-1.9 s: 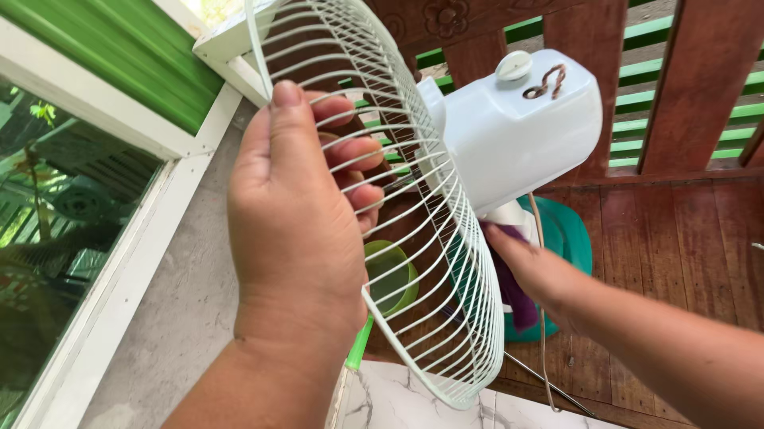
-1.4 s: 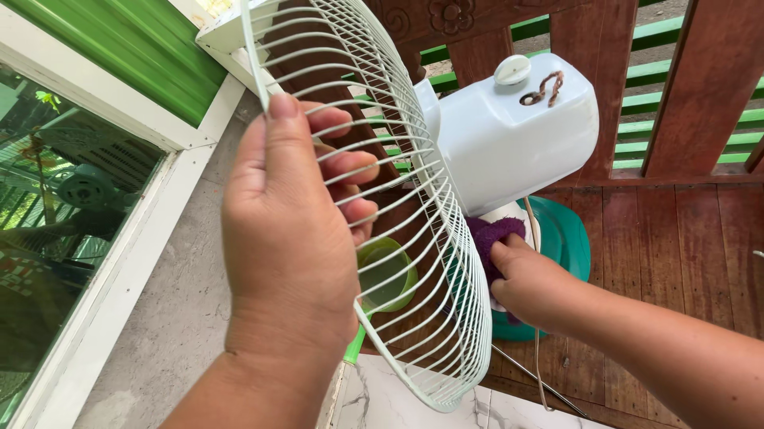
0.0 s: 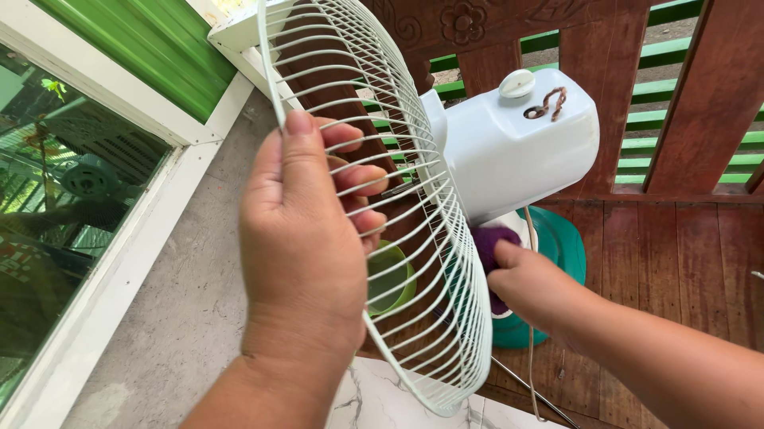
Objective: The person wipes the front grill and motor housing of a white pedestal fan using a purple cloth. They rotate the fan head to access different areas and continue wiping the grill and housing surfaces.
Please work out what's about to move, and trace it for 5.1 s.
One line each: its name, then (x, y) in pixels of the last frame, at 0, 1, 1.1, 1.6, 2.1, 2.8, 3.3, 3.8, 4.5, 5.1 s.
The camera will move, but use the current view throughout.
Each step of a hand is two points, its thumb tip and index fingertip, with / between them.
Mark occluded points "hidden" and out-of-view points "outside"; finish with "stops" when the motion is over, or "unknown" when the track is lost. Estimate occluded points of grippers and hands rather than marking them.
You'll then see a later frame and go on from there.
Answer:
white pedestal fan: (444, 179) (432, 181) (424, 185) (438, 177) (434, 175) (407, 178) (397, 193) (400, 208) (389, 210) (399, 203)
purple cloth: (489, 253) (461, 167) (457, 165) (489, 237) (486, 237) (477, 241) (443, 171) (454, 183) (444, 198) (454, 62)
left hand: (295, 118)/(359, 139) (281, 115)/(354, 140) (277, 123)/(348, 146) (276, 132)/(345, 153) (279, 131)/(348, 156) (263, 144)/(332, 158) (257, 165)/(329, 178) (272, 197)/(332, 213) (255, 207)/(316, 208) (235, 194)/(295, 198)
right hand: (476, 274)/(463, 261) (462, 182)/(423, 153) (449, 177)/(409, 138) (487, 268)/(456, 238) (485, 274)/(452, 247) (473, 272)/(435, 230) (424, 91)/(402, 100) outside/(331, 92) (346, 14)/(332, 76) outside

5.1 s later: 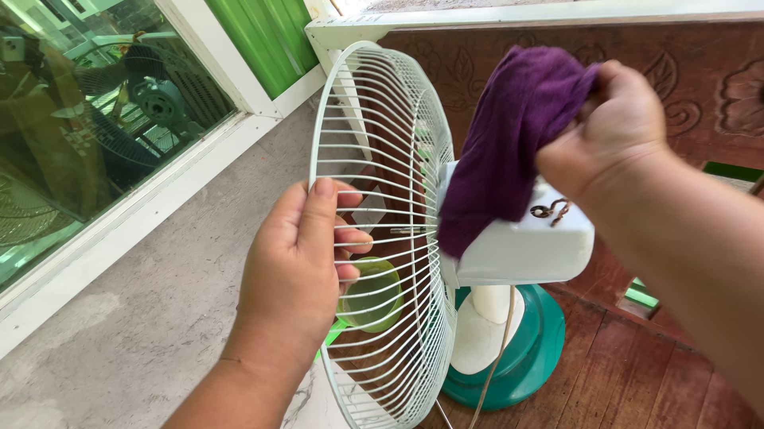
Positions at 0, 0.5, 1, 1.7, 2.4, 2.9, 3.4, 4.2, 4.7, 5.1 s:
white pedestal fan: (444, 232) (438, 231) (437, 230) (436, 236) (442, 213) (448, 221) (488, 215) (563, 206) (545, 214) (546, 213)
purple cloth: (511, 137) (483, 189) (458, 224) (449, 201) (477, 269) (473, 212) (537, 228) (553, 278) (634, 239) (606, 209)
left hand: (326, 177)/(363, 196) (341, 190)/(363, 224) (328, 193)/(348, 231) (328, 195)/(350, 225) (316, 176)/(349, 203) (353, 167)/(387, 201) (415, 172)/(446, 192) (484, 50)/(467, 36) (500, 93)/(522, 49) (564, 259)/(580, 203)
right hand: (597, 61)/(554, 55) (440, 55)/(421, 119) (432, 76)/(397, 99) (436, 86)/(412, 117) (463, 279)/(451, 279) (455, 156)/(443, 153) (503, 151)/(494, 159) (593, 221)/(574, 219) (730, 153)/(697, 145) (623, 232)/(604, 203)

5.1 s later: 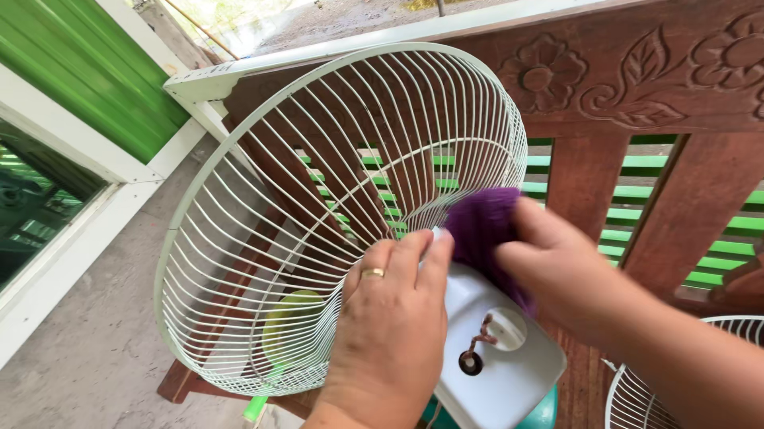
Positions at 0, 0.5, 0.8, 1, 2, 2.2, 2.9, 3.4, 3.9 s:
white pedestal fan: (412, 250) (400, 271) (402, 272) (404, 273) (406, 275) (401, 269) stops
purple cloth: (482, 229) (462, 219) (477, 214) (483, 214) (480, 234) (480, 225) (476, 237) (479, 245) (475, 248)
left hand: (437, 292)/(439, 234) (428, 276)/(430, 229) (433, 272)/(438, 234) (437, 269)/(444, 234) (438, 274)/(442, 234) (430, 269)/(435, 236) (425, 275)/(435, 233) stops
right hand: (500, 248)/(480, 223) (458, 241)/(452, 240) (464, 226)/(462, 217) (478, 219)/(474, 213) (487, 256)/(476, 251) (494, 255)/(478, 241) (486, 262)/(460, 248) (477, 266)/(462, 259) (472, 272)/(454, 264)

